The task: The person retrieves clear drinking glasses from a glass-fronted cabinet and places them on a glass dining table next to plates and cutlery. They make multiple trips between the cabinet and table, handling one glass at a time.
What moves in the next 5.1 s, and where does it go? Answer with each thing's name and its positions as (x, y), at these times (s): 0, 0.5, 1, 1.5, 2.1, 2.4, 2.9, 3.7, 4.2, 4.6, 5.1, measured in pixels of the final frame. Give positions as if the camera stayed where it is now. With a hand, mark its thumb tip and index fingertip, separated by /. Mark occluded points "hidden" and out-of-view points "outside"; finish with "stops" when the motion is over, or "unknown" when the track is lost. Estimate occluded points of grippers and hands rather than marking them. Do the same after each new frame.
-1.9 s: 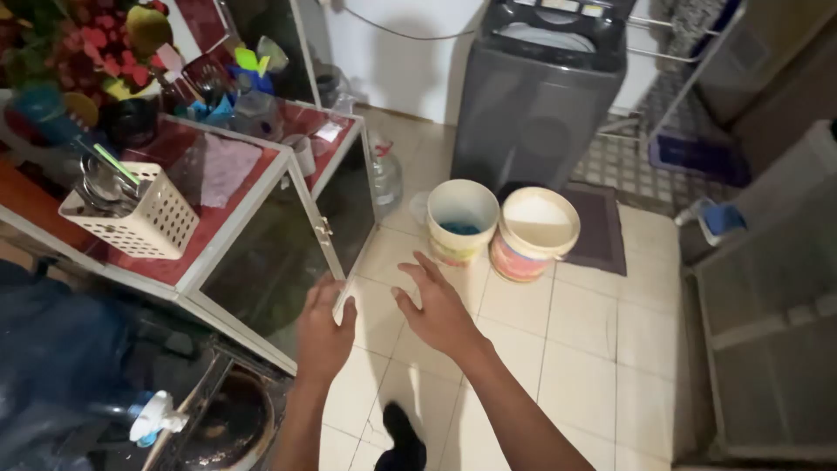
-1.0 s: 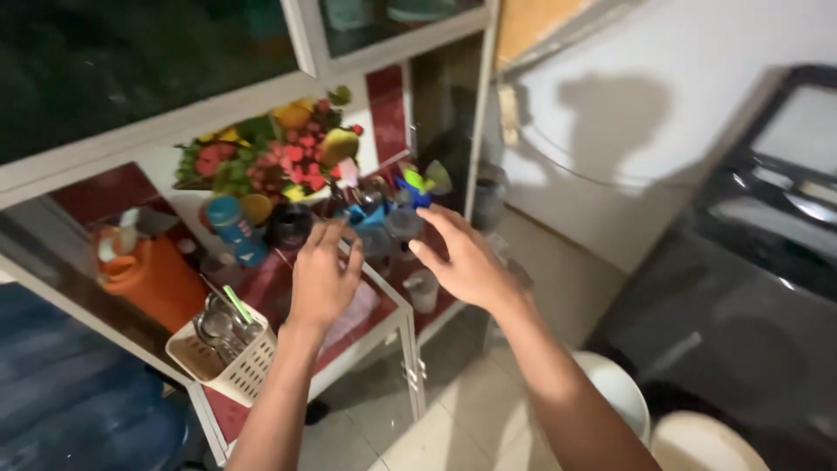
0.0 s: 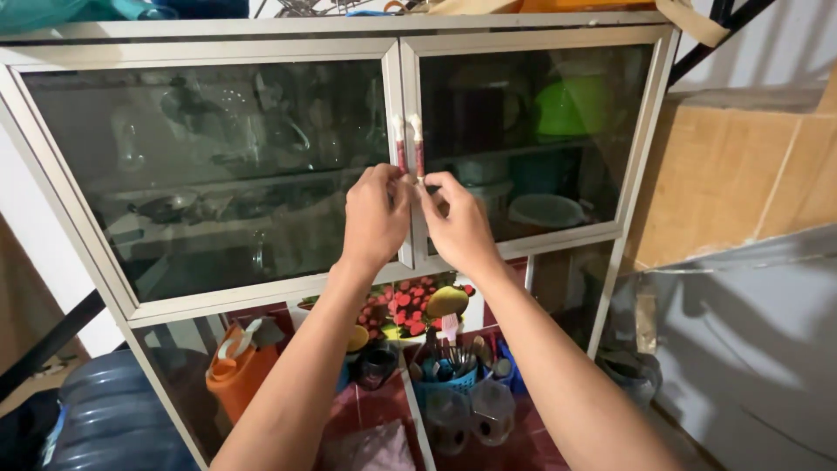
glass cabinet door with metal frame: (220, 177) (255, 146) (275, 152) (280, 141) (218, 162) (91, 166) outside outside (14, 170) outside outside
glass cabinet door with metal frame: (530, 147) (557, 117) (588, 108) (660, 86) (620, 98) stops
left hand: (406, 182)/(402, 182) (430, 151)/(426, 157) (448, 155)/(436, 160) (432, 164)/(423, 166) (253, 220)/(262, 213) outside/(3, 256) outside outside outside outside (19, 248)/(5, 251)
right hand: (419, 190)/(418, 184) (444, 166)/(439, 163) (479, 166)/(476, 166) (516, 155)/(518, 140) (331, 207)/(328, 170) (120, 283)/(131, 229) outside outside outside outside (98, 297)/(115, 257)

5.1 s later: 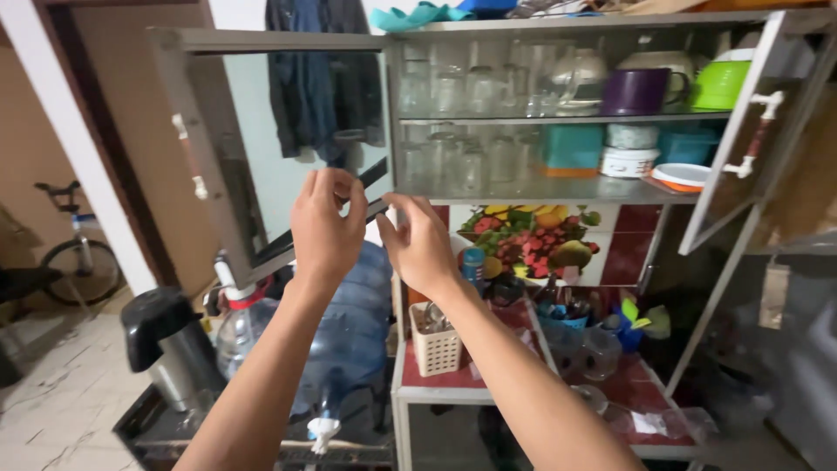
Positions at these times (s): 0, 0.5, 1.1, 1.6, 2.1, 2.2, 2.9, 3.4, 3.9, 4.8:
small clear glass mug: (472, 170) (472, 170) (472, 170) (444, 168) (448, 150) (444, 152) (379, 291) outside outside outside
left hand: (356, 186)/(354, 186) (424, 196)/(416, 193) (433, 197)/(420, 198) (433, 201)/(420, 202) (425, 189)/(411, 196) (416, 192)/(405, 202) (325, 298)/(324, 322) (64, 435)/(132, 407) outside outside
right hand: (377, 220)/(383, 200) (452, 194)/(450, 190) (440, 198)/(448, 180) (436, 197)/(444, 181) (432, 174)/(436, 164) (431, 178)/(434, 173) (377, 284)/(368, 273) (177, 410)/(173, 408) outside outside

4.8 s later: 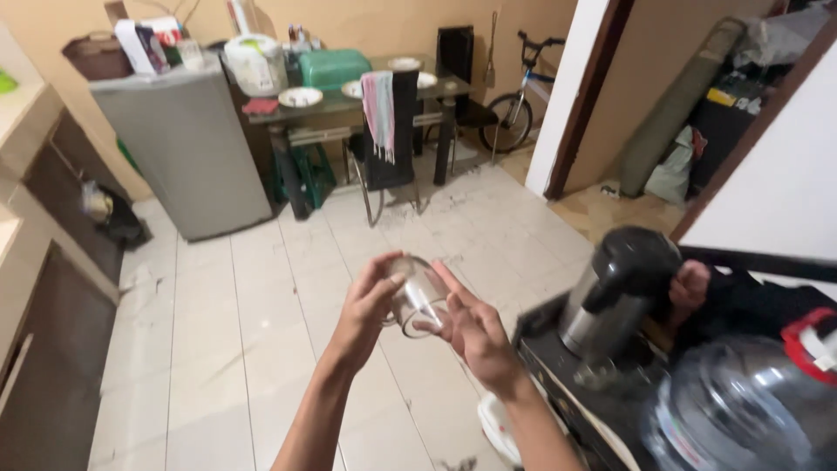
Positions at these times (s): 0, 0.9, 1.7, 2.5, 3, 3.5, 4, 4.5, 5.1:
small clear glass mug: (417, 297) (363, 165) (343, 108) (334, 75) (330, 86) (328, 88) (331, 81) (333, 91) (333, 94)
left hand: (397, 280)/(407, 253) (353, 151)/(361, 167) (329, 96)/(339, 109) (342, 72)/(325, 69) (323, 81)/(327, 92) (317, 80)/(329, 100) (318, 77)/(324, 87) (325, 93)/(327, 98) (324, 96)/(328, 101)
right hand: (451, 297)/(436, 263) (380, 154)/(376, 152) (360, 101)/(354, 104) (345, 84)/(346, 78) (334, 89)/(335, 78) (323, 90)/(328, 80) (326, 84)/(335, 79) (327, 91)/(335, 88) (329, 95)/(336, 92)

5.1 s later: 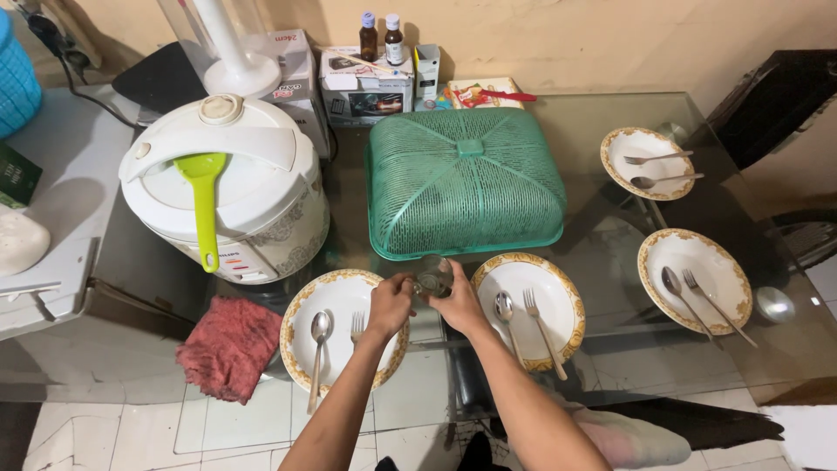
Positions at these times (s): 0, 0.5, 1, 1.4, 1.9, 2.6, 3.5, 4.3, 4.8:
left hand: (408, 282)/(415, 280) (408, 283)/(413, 279) (409, 284)/(413, 280) (409, 285)/(412, 279) (383, 305)/(392, 293) (456, 379)/(461, 355) outside unknown
right hand: (421, 298)/(441, 263) (420, 295)/(442, 260) (420, 296)/(441, 261) (418, 299)/(446, 259) (425, 309)/(456, 271) (480, 412)/(505, 373) outside unknown

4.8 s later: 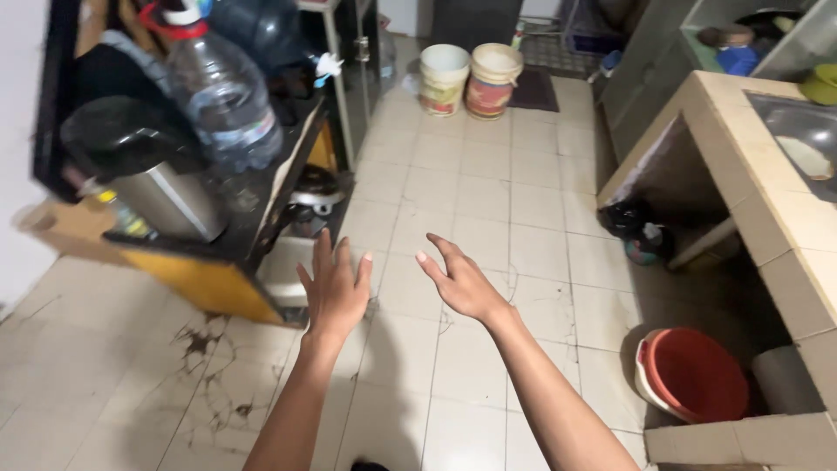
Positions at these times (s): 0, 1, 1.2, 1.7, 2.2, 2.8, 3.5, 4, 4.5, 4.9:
left hand: (370, 259)/(346, 243) (419, 74)/(402, 71) (429, 21)/(411, 23) outside outside outside outside outside outside outside
right hand: (422, 258)/(429, 241) (457, 69)/(466, 64) (474, 21)/(478, 17) outside outside outside outside outside outside outside

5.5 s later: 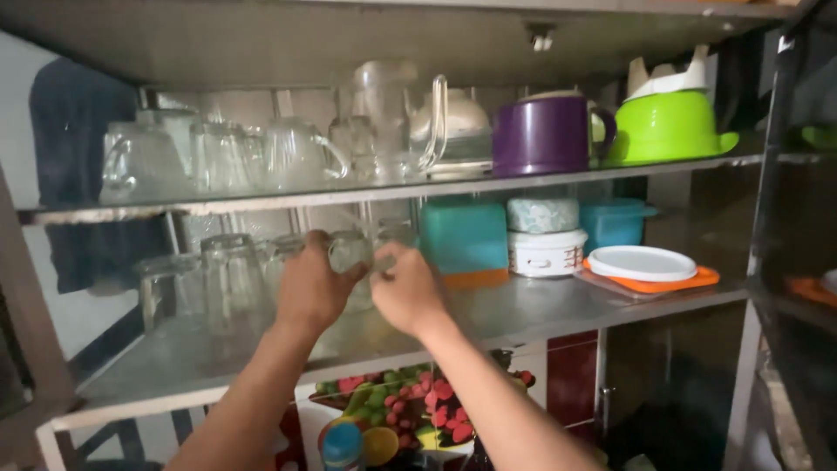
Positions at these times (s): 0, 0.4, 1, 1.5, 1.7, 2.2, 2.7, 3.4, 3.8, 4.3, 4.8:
ribbed clear drinking glass: (349, 266) (353, 267) (340, 269) (327, 298) (309, 327) outside hidden hidden hidden hidden hidden
left hand: (365, 268)/(326, 246) (362, 259)/(331, 243) (347, 260)/(317, 245) (312, 277)/(290, 273) (285, 308)/(275, 309) outside unknown
right hand: (373, 277)/(371, 264) (382, 272)/(379, 260) (378, 271)/(373, 269) (400, 254)/(395, 250) (419, 284)/(407, 265) outside outside unknown

